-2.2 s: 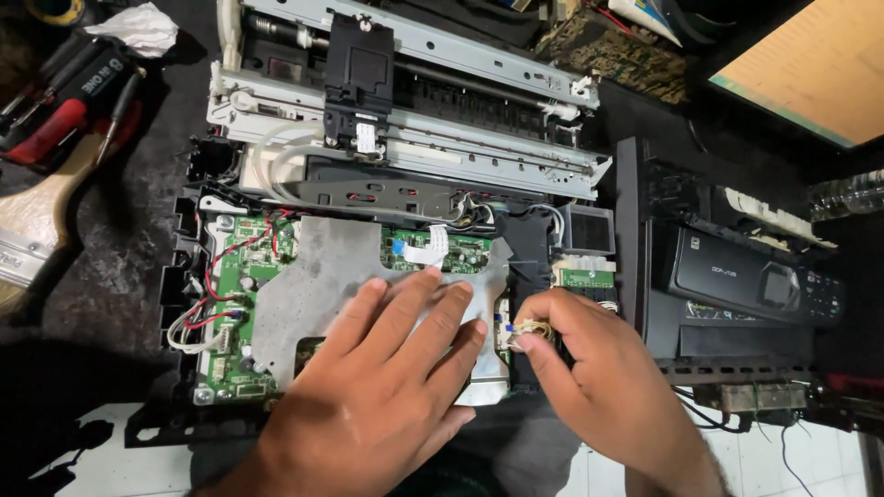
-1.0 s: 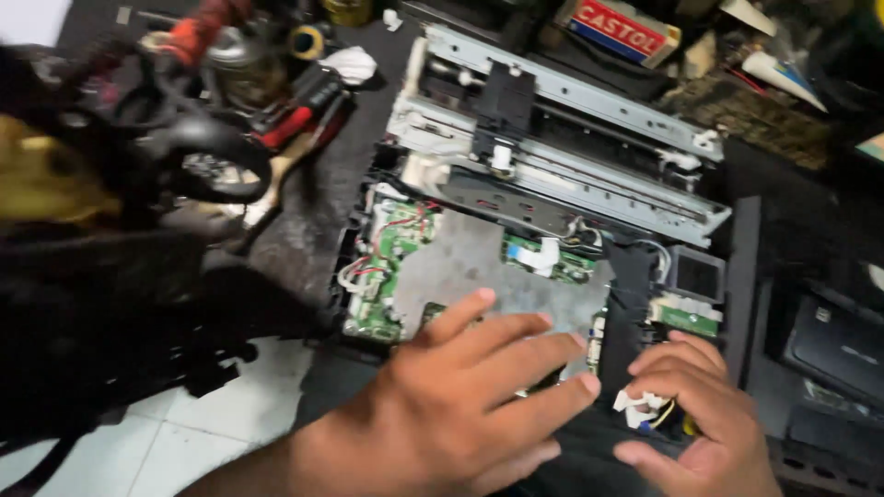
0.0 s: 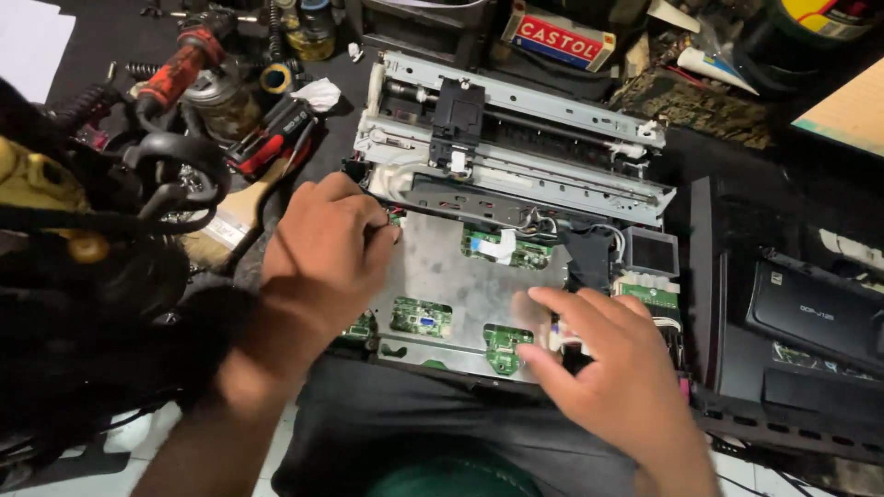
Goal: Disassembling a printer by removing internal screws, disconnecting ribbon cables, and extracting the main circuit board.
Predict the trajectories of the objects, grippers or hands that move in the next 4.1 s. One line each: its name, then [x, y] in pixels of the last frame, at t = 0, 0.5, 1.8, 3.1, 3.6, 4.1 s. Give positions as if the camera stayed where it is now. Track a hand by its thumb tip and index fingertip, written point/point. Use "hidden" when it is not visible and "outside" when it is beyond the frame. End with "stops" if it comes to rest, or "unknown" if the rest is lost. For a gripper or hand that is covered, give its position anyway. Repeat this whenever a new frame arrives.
left hand: [394, 229]/[385, 238] [386, 231]/[385, 234] [378, 230]/[384, 237] [390, 299]/[377, 257] [350, 310]/[325, 267] [354, 312]/[314, 269]
right hand: [523, 352]/[534, 295] [477, 353]/[549, 263] [358, 377]/[403, 245] [384, 225]/[392, 228] [354, 275]/[349, 277] [353, 247]/[352, 262]

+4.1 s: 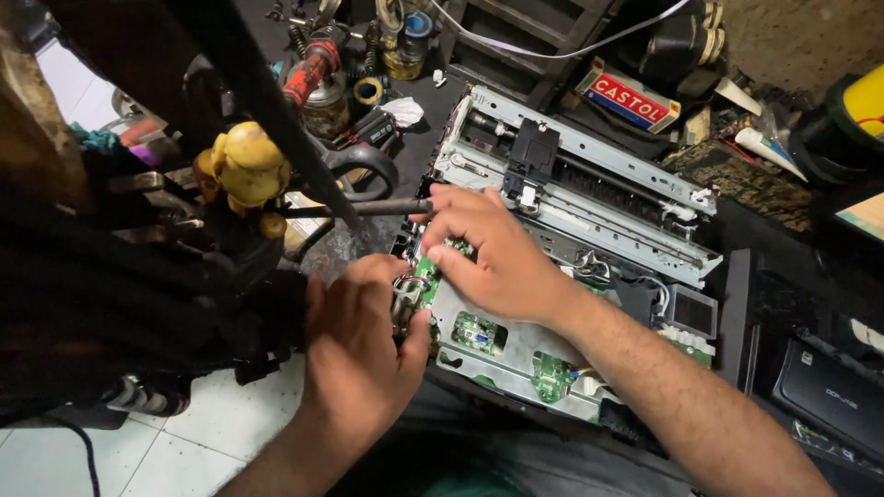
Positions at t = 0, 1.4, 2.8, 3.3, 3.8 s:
left hand: [419, 317]/[396, 272] [410, 320]/[387, 297] [410, 318]/[372, 241] [420, 317]/[387, 234] [409, 270]/[425, 255]
right hand: [434, 258]/[430, 272] [418, 264]/[428, 253] [414, 294]/[422, 303] [421, 253]/[406, 239] [626, 415]/[607, 340]

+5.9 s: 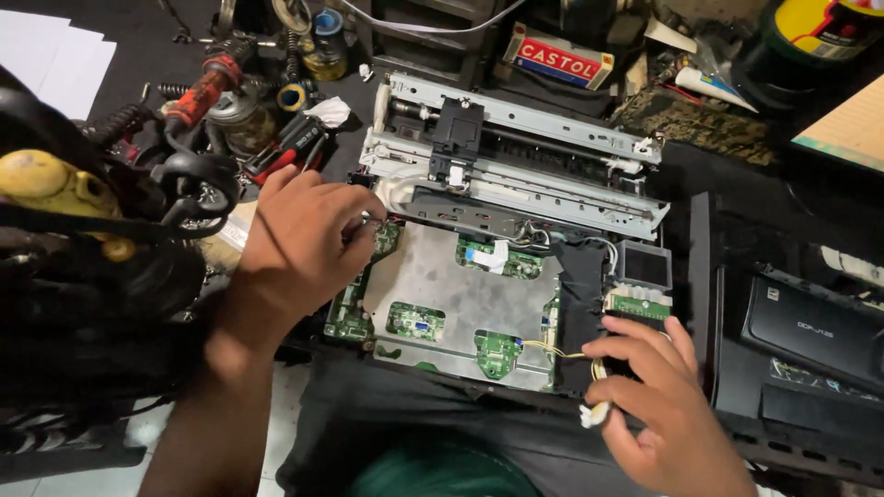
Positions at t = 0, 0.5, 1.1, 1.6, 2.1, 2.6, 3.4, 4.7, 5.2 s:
white and yellow wire bundle with connectors: [597, 384] [572, 368] [572, 368] [574, 359] [581, 368] [569, 380] [581, 382] [576, 380] [569, 376]
left hand: [371, 225]/[380, 223] [395, 226]/[356, 242] [388, 228]/[374, 215] [386, 233]/[368, 215] [387, 235]/[371, 217] [384, 236]/[367, 219] [516, 465]/[560, 404] [534, 421]/[555, 403] [521, 414]/[545, 398]
right hand: [615, 407]/[595, 421] [577, 420]/[576, 345] [606, 412]/[594, 341] [584, 363]/[571, 346] [598, 370]/[575, 361] [557, 440]/[560, 379] [563, 439]/[573, 376] unknown

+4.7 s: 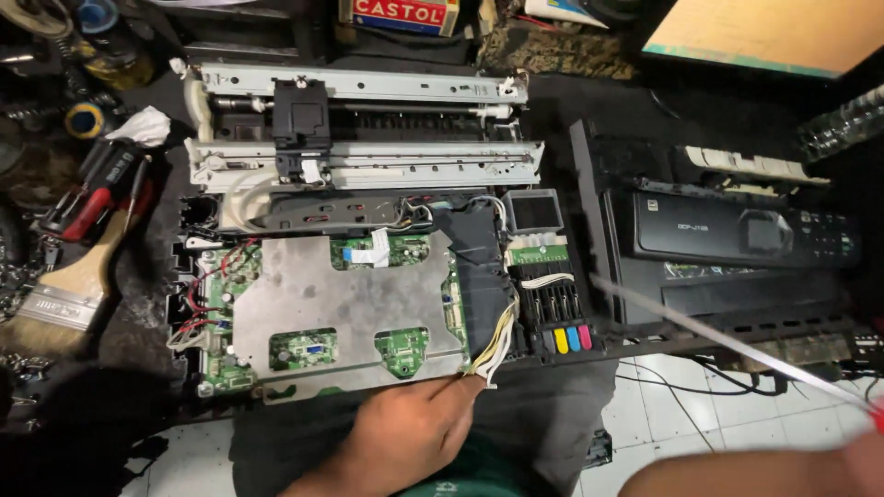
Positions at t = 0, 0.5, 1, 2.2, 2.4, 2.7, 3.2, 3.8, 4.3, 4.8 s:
long red-handled screwdriver: hidden [793, 460] [718, 347] [661, 361] [660, 359] [670, 362] [663, 378] [609, 409] [629, 396] [640, 372]

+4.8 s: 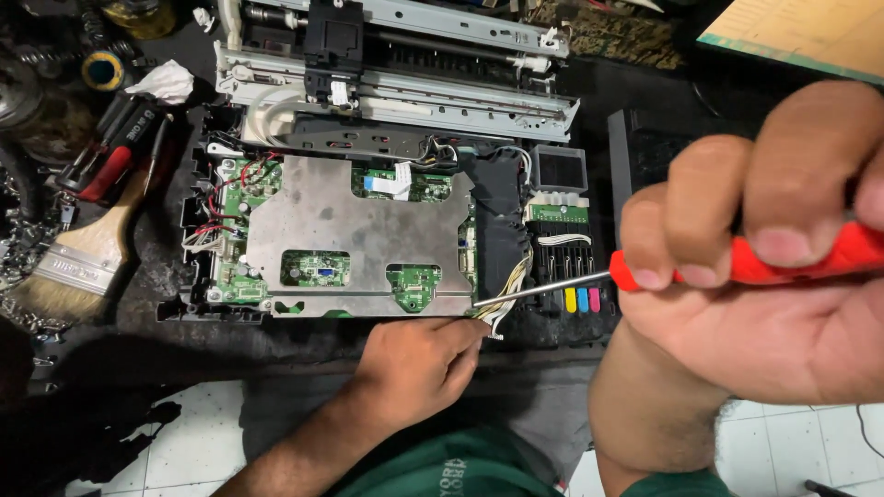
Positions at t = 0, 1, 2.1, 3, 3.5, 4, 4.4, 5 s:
long red-handled screwdriver: [670, 268] [668, 270] [660, 288] [648, 294] [651, 326] [686, 326] [754, 387] [756, 290]
left hand: [473, 343]/[484, 328] [467, 341]/[485, 325] [470, 342]/[485, 324] [471, 341]/[485, 324] [470, 341]/[484, 326] [471, 389]/[484, 346] [509, 319]/[524, 275] [550, 314]/[516, 298]
right hand: outside/[846, 232] [873, 248]/[828, 252] [856, 253]/[806, 293] [875, 292]/[835, 251] [833, 368]/[812, 364] unknown

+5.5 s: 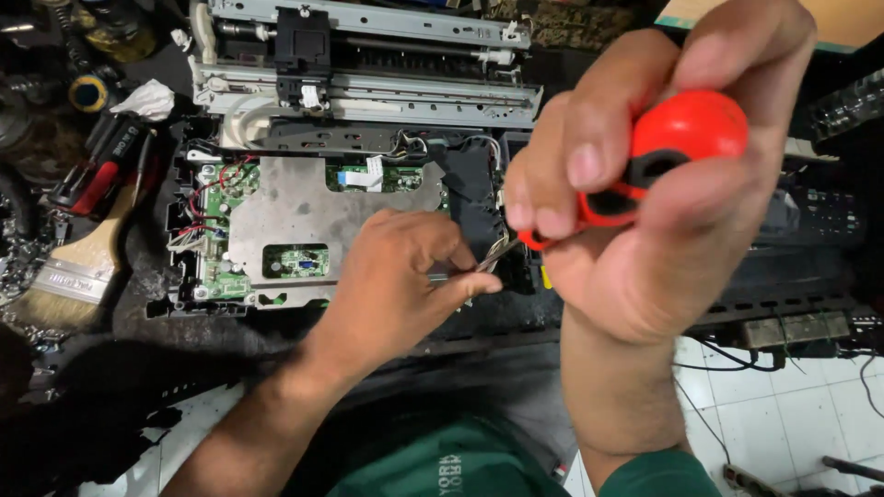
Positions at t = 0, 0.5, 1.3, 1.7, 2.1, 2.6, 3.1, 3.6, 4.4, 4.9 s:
long red-handled screwdriver: [594, 204] [603, 203] [650, 203] [659, 199] [702, 219] [762, 194] [756, 178] [583, 44] [551, 46] [556, 59]
left hand: [506, 294]/[462, 271] [441, 296]/[442, 278] [443, 297]/[451, 285] [446, 303]/[442, 284] [483, 316]/[462, 278] [491, 210]/[461, 217] [474, 167]/[455, 177] [460, 187]/[469, 168] [462, 180]/[459, 180] [466, 162]/[485, 159]
right hand: [717, 199]/[680, 76] [829, 218]/[674, 68] [855, 107]/[731, 59] outside/[818, 71] outside/[842, 198] outside outside outside outside outside/[577, 16]

